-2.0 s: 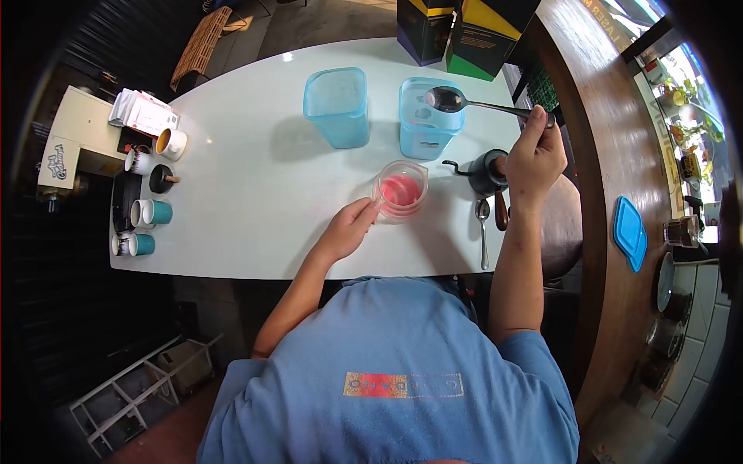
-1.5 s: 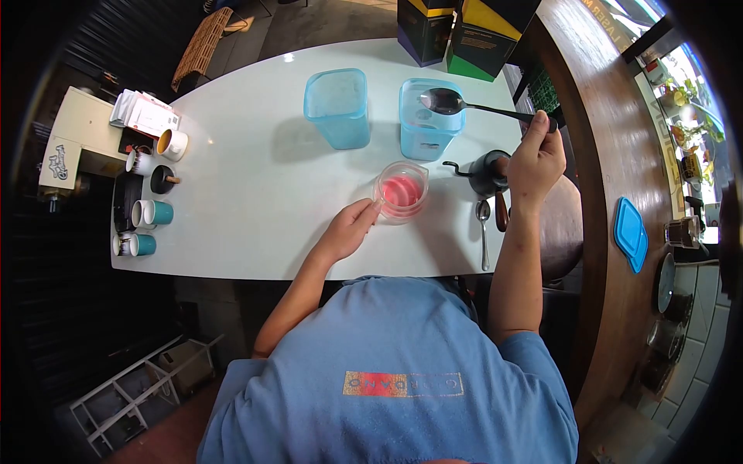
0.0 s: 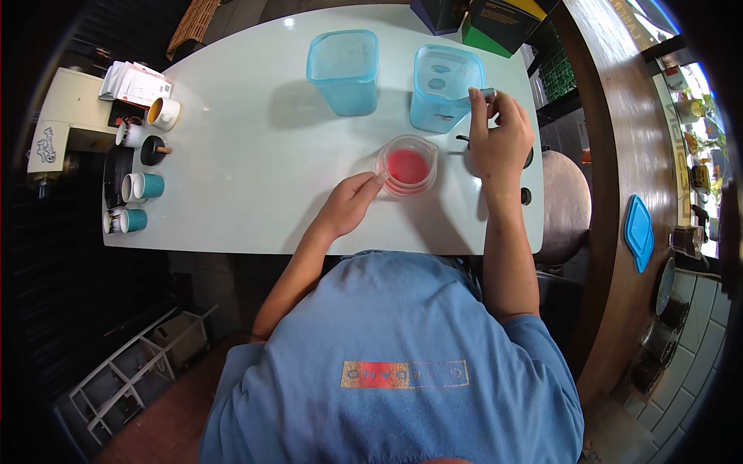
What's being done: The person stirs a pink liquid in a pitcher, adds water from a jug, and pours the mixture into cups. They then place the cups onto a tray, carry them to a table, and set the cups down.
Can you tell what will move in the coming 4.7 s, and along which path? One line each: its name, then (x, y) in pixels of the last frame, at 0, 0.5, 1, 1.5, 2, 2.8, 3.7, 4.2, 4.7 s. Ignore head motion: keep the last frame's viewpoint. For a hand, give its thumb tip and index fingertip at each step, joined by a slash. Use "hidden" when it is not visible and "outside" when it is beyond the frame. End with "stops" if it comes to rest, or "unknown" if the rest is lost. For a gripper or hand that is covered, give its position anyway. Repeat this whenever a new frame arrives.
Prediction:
black gooseneck kettle: (505, 153) (505, 153) (512, 150) (506, 153) (489, 153) (492, 151) (488, 150) (503, 153) (488, 153)
right hand: (474, 95)/(483, 97) (525, 175)/(536, 178) (523, 177)/(507, 188) (513, 194)/(502, 196) (495, 197)/(493, 194) (496, 194)/(496, 191) (498, 191)/(495, 193) (508, 196)/(506, 192) (500, 196)/(495, 197)

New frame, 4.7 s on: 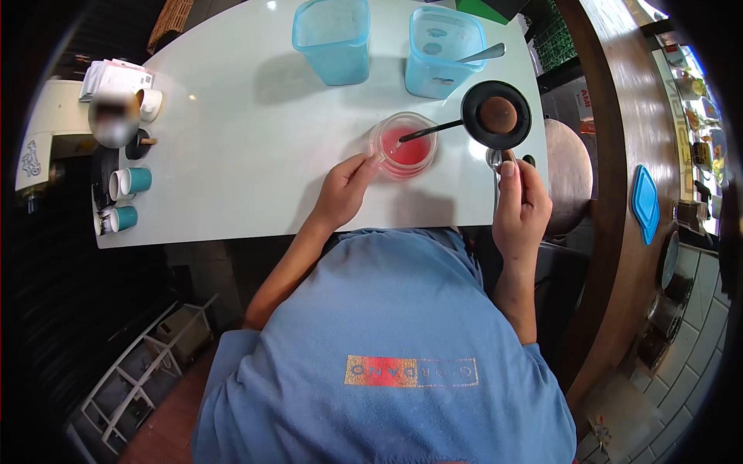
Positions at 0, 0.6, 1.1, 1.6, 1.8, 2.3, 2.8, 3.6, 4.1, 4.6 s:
black gooseneck kettle: (496, 115) (513, 120) (511, 116) (500, 114) (510, 117) (526, 118) (516, 112) stops
slim long-handled spoon: (496, 182) (496, 182) (496, 182) (496, 182) (496, 182) (496, 182) (496, 182) (496, 178) (511, 157) (438, 140)
left hand: (375, 157)/(374, 176) (383, 159)/(385, 176) (387, 158)/(384, 178) (385, 157)/(384, 174) (386, 157)/(389, 170) (385, 158)/(379, 180) (386, 158)/(380, 179) (389, 156)/(378, 179) (390, 156)/(382, 177) (390, 158)/(386, 175)
right hand: (509, 161)/(502, 163) (523, 164)/(516, 166) (519, 161)/(514, 161) (510, 160)/(508, 156) (523, 157)/(509, 162) (545, 143)/(526, 146) (534, 133)/(514, 138) (497, 198)/(503, 201) (542, 176)/(535, 167) (438, 139)/(440, 133)

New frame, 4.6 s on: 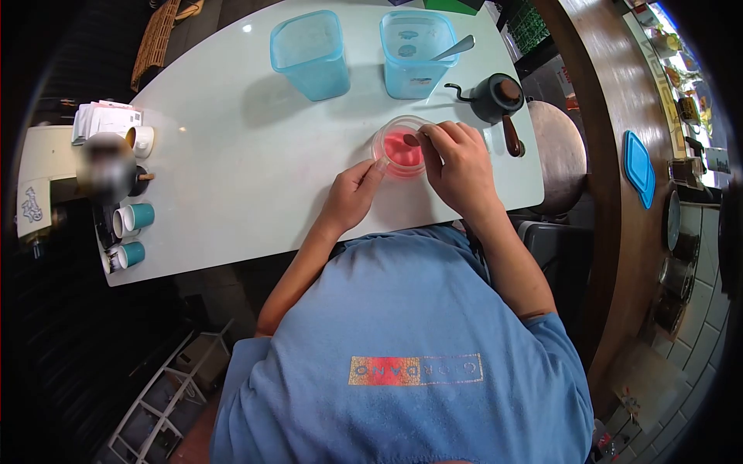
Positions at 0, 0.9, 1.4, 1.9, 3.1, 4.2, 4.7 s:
small glass pitcher: (403, 146) (397, 148) (396, 148) (410, 150) stops
slim long-handled spoon: (423, 138) (395, 142) (395, 144) (431, 138) (447, 156) (444, 158) (433, 142)
left hand: (381, 162)/(380, 179) (379, 163)/(381, 180) (380, 163)/(379, 181) (402, 167)/(389, 175) (410, 167)/(387, 183) stops
right hand: (423, 137)/(425, 132) (405, 143)/(402, 136) (409, 142)/(402, 136) (442, 144)/(438, 135) (451, 152)/(452, 143) (445, 151)/(444, 148) (440, 152)/(438, 141)

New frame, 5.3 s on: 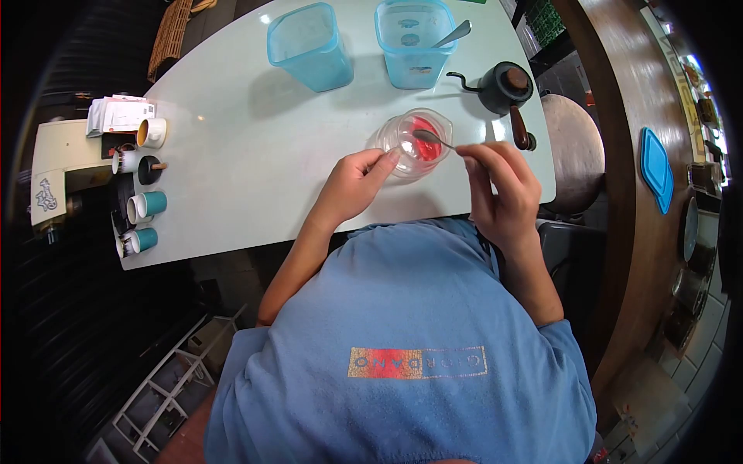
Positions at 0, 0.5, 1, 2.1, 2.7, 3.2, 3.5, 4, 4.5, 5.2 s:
small glass pitcher: (414, 142) (419, 141) (430, 143) (429, 143) (421, 143) (371, 142) (383, 166) (470, 268) (524, 349) (650, 352)
slim long-handled spoon: (447, 145) (472, 142) (505, 161) (508, 170) stops
left hand: (395, 154)/(381, 178) (396, 152)/(384, 176) (406, 150)/(391, 174) (401, 152)/(391, 175) (391, 149)/(384, 169) (336, 150)/(327, 171) (343, 164)/(329, 183) (432, 262)/(411, 273) (500, 350)/(479, 356) (656, 334)/(642, 338)
right hand: (467, 159)/(464, 146) (492, 177)/(491, 165) (520, 198)/(521, 187) (516, 191)/(520, 187) (514, 188)/(522, 182) (482, 298)/(467, 301) outside outside outside (619, 462)/(623, 449)

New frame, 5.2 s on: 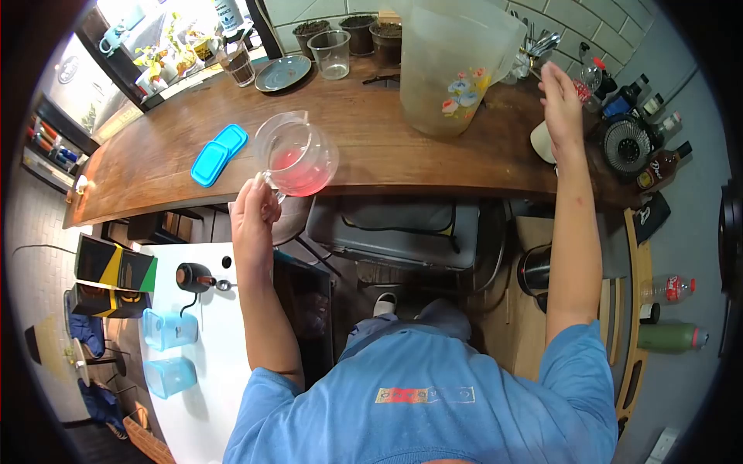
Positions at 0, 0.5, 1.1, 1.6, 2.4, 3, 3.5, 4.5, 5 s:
small glass pitcher: (297, 155) (352, 120) (360, 130) (347, 133) stops
large plastic jug with flower print: (453, 64) (453, 63) (457, 66) (453, 67) (433, 78) (423, 78) (418, 77) (423, 71) (424, 71)
left hand: (258, 178)/(265, 197) (320, 125)/(324, 144) (328, 129)/(327, 152) (318, 134)/(321, 153) (328, 151)/(311, 156) (330, 151)/(311, 158) (327, 147)/(313, 155) stops
right hand: (549, 65)/(537, 65) (522, 27)/(498, 45) (531, 38)/(507, 37) (535, 16)/(515, 44) outside/(498, 16) outside/(472, 6) outside/(467, 11) outside outside

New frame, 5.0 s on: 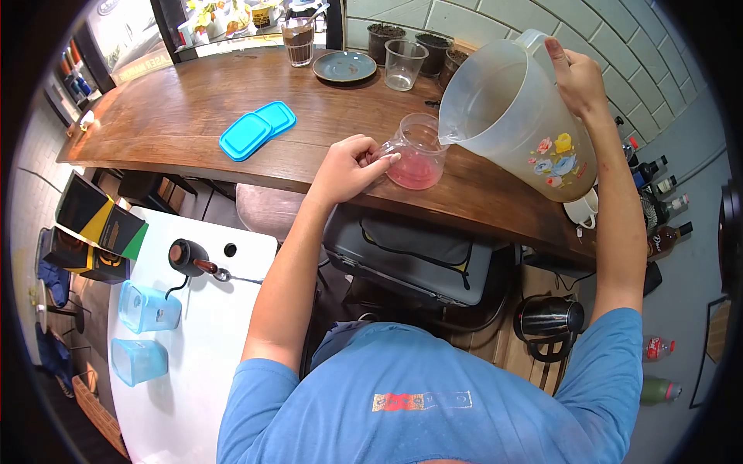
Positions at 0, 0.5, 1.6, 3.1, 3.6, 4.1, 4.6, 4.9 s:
right hand: (547, 37)/(550, 52) (547, 39)/(551, 58) (550, 40)/(554, 53) (550, 37)/(568, 77) stops

